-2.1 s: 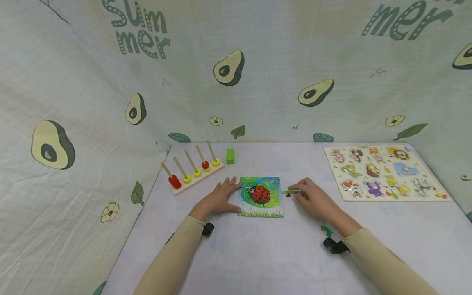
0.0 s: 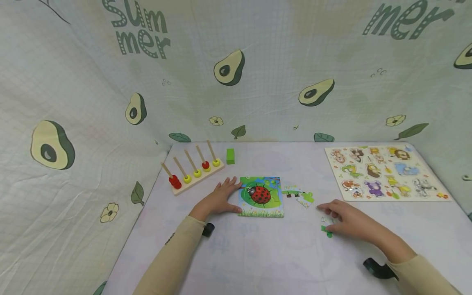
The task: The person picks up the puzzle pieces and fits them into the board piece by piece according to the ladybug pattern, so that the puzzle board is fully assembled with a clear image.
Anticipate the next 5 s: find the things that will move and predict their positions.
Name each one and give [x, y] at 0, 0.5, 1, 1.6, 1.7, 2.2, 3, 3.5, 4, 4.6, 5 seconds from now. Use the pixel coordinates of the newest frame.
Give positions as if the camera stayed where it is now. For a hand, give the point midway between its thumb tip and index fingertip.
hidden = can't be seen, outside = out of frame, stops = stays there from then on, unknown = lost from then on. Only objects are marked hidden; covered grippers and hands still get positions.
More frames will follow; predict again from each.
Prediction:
dark green and white puzzle piece: [326, 227] [326, 226] [327, 226] [323, 218] [322, 216] [317, 205] [305, 198] [296, 198] [287, 197] [274, 198] [267, 199]
right hand: [325, 223] [326, 229] [327, 226] [325, 213] [324, 211] [319, 202] [306, 197] [298, 196] [290, 196] [277, 197] [267, 197]

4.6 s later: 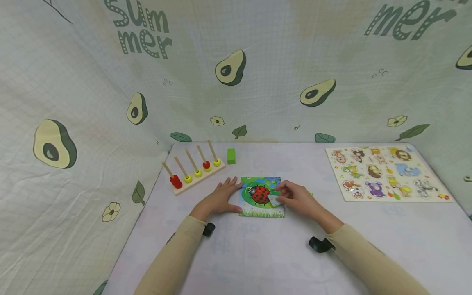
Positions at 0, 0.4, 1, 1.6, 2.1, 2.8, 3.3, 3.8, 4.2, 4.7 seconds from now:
dark green and white puzzle piece: [275, 198] [267, 199] [256, 201] [248, 206] stops
right hand: [278, 197] [268, 197] [256, 199] [248, 204] [248, 204] [247, 205] [247, 206] [246, 206] [247, 206] [252, 203]

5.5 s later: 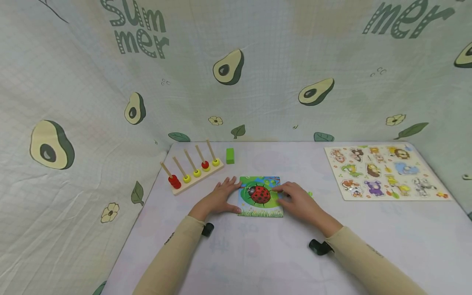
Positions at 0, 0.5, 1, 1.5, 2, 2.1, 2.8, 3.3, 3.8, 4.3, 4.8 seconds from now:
green puzzle piece with black marks: [291, 191] [291, 191] [291, 191] [293, 189] [295, 188] [295, 188] [291, 190] [286, 194] [276, 196] [267, 201] [260, 206]
right hand: [277, 198] [292, 192] [294, 190] [296, 186] [296, 185] [296, 187] [290, 189] [286, 195] [280, 196] [271, 200] [264, 207]

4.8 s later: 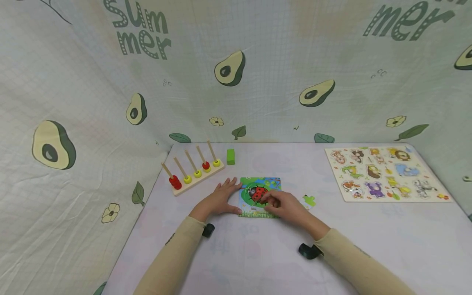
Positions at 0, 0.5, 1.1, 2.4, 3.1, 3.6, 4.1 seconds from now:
right hand: [264, 208] [263, 209] [260, 211] [263, 209] [286, 203] [307, 201] [308, 202]

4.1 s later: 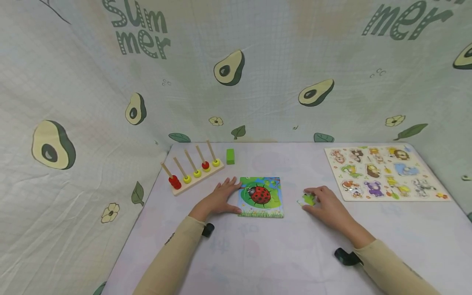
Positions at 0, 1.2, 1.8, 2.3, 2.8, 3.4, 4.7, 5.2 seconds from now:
light green and white puzzle piece: [306, 201] [303, 200] [301, 199] [298, 199] [288, 202] [275, 205] stops
right hand: [308, 201] [306, 198] [306, 197] [301, 198] [291, 201] [279, 205] [275, 207] [275, 208]

